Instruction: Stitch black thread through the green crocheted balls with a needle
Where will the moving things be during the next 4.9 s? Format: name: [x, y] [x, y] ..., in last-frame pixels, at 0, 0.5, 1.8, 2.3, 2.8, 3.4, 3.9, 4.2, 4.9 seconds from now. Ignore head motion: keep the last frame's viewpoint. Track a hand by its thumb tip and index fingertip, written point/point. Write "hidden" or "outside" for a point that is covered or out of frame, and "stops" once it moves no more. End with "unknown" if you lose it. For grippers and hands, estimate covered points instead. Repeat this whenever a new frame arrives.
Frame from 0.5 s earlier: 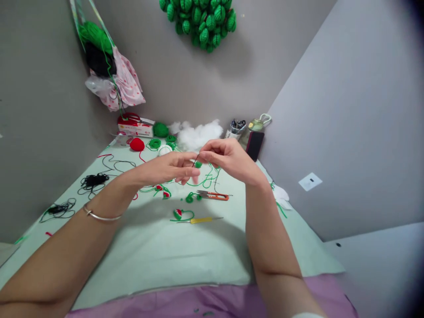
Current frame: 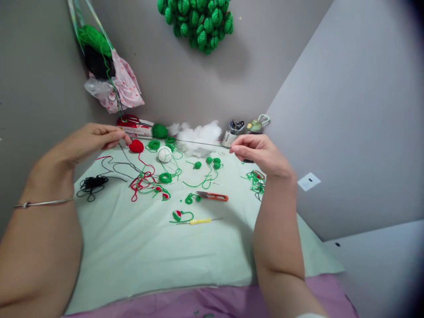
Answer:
black thread strand: [180, 140] [204, 155] [129, 171] stops
metal sewing needle: hidden hidden hidden [203, 177] [191, 184] [191, 185] [191, 186] [192, 184] [193, 183]
left hand: [125, 132]/[129, 143] [206, 157]/[201, 165] [183, 183]/[192, 175] [187, 191]/[196, 178] [187, 192]/[196, 177] [186, 192]/[194, 178] [187, 192]/[193, 178] [185, 192]/[194, 180] [184, 192]/[194, 183]
right hand: [232, 148]/[233, 153] [209, 155]/[211, 163] [218, 182]/[215, 186] [200, 179]/[204, 179] [190, 185]/[190, 187] [192, 187]/[191, 193] [192, 187]/[191, 192] [193, 186]/[192, 190] [193, 184]/[195, 189]

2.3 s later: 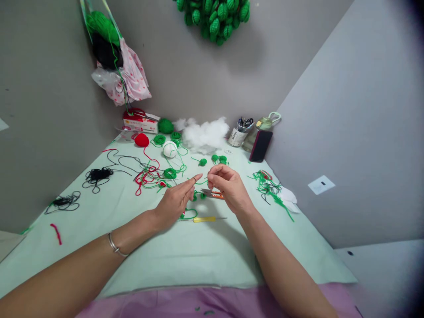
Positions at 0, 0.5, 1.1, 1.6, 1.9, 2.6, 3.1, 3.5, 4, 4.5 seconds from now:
black thread strand: [136, 165] [136, 166] [136, 165] [137, 166] [137, 165] [136, 166] [135, 165] [135, 165] [195, 165] [199, 159]
metal sewing needle: [210, 175] [197, 182] [197, 182] [197, 183] [198, 181] [199, 180] [195, 183] [195, 182] [226, 169] [236, 162]
left hand: [193, 188]/[201, 175] [193, 189]/[202, 174] [192, 189]/[200, 175] [192, 189]/[199, 175] [191, 189]/[199, 177] [189, 189]/[200, 181] [195, 183]/[191, 181] [194, 182]/[189, 188] [173, 168]/[170, 168] [163, 162]/[161, 160]
right hand: [207, 177]/[211, 177] [196, 182]/[196, 185] [198, 184]/[197, 190] [198, 184]/[196, 189] [198, 184]/[198, 188] [199, 181]/[200, 186] [196, 185]/[196, 190] [200, 183]/[198, 192] [225, 170]/[225, 173] [237, 163]/[238, 166]

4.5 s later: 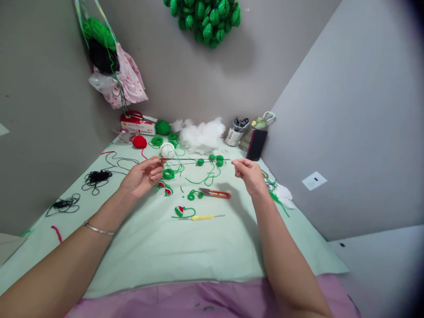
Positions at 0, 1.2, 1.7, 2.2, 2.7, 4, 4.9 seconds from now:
black thread strand: [195, 159] [212, 168] [192, 157] [218, 185] [216, 170] [248, 167] [221, 146]
metal sewing needle: [231, 161] [286, 155] hidden hidden hidden [339, 97] hidden
left hand: [160, 162]/[158, 160] [157, 171]/[148, 181] unknown
right hand: [232, 162]/[233, 165] [281, 152]/[287, 160] [315, 162]/[310, 161] [279, 154]/[280, 156] [209, 141]/[212, 147] [325, 101]/[332, 109] [334, 133]/[325, 144]

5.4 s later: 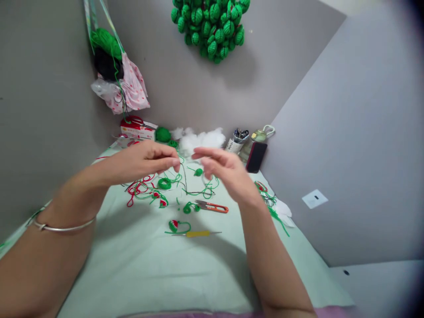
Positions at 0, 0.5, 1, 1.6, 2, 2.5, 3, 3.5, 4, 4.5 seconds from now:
black thread strand: [185, 181] [209, 151] [202, 178] [206, 182] [190, 185] [208, 187] stops
metal sewing needle: hidden [259, 150] [232, 155] [197, 161] [189, 164] [202, 170] [202, 162] [203, 158] [203, 168] [201, 165]
left hand: [180, 162]/[171, 172] [157, 150]/[153, 159] [173, 159]/[174, 168] [185, 162]/[187, 170] [192, 153]/[194, 159] [201, 172]/[195, 174] [195, 160]/[185, 158] [197, 155]/[197, 162] [201, 168]/[200, 170] [200, 165]/[189, 164]
right hand: [204, 159]/[197, 155] [262, 152]/[262, 156] [251, 152]/[247, 153] [204, 163]/[206, 168] [193, 172]/[190, 179] [209, 168]/[206, 176] [211, 165]/[210, 173] [210, 164]/[209, 170] [209, 166]/[206, 173] [207, 166]/[205, 174]

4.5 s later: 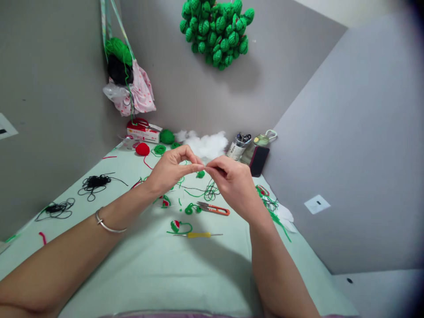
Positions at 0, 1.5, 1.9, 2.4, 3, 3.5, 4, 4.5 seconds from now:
black thread strand: [211, 188] [209, 189] [202, 190] [185, 181] [160, 223] stops
metal sewing needle: [205, 166] [205, 168] [207, 165] [230, 159] [223, 158] [211, 158] [209, 158] [206, 161]
small green crocheted ball: [201, 174] [201, 174] [201, 174] [201, 174] [203, 164] [197, 150] stops
left hand: [204, 166]/[193, 165] [207, 170]/[199, 171] [199, 159]/[189, 155] [127, 126]/[135, 130] [189, 161]/[192, 157] [195, 146]/[201, 151] [194, 144]/[200, 151] [200, 151]/[196, 148]
right hand: [210, 168]/[208, 175] [212, 170]/[206, 176] [217, 169]/[214, 177] [233, 162]/[229, 163] [206, 167]/[205, 165] [221, 157]/[210, 151] [220, 164]/[210, 147] [212, 163]/[208, 168]

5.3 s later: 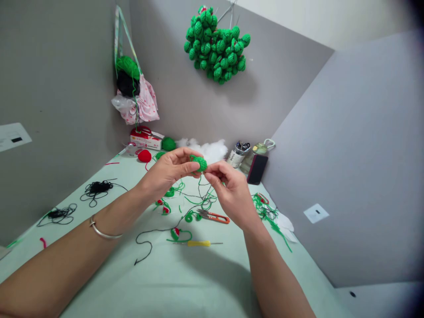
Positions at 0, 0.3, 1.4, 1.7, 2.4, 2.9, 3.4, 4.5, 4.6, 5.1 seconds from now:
black thread strand: [161, 230] [159, 230] [160, 232] [159, 232] [162, 231] [161, 231] [160, 230] [222, 170] [221, 170] [198, 191]
metal sewing needle: [204, 173] hidden hidden hidden hidden hidden hidden [280, 168] [277, 165] hidden
small green crocheted ball: [200, 164] [201, 165] [205, 164] [206, 164] [211, 161] [201, 163] [201, 168] [178, 170] [181, 170] [186, 171]
left hand: [202, 164]/[201, 159] [207, 171]/[203, 161] [196, 155]/[190, 165] [190, 144]/[190, 156] [201, 159]/[201, 156] [207, 172]/[201, 165] [206, 174]/[202, 169] [183, 170]/[188, 170] [185, 172]/[190, 170] [191, 166]/[196, 170]
right hand: [207, 174]/[204, 179] [208, 174]/[206, 176] [215, 170]/[216, 170] [216, 170]/[218, 169] [216, 171]/[213, 166] [204, 171]/[205, 167] [207, 168]/[203, 162] [280, 155]/[284, 165] [279, 154]/[282, 160] [209, 177]/[206, 192]

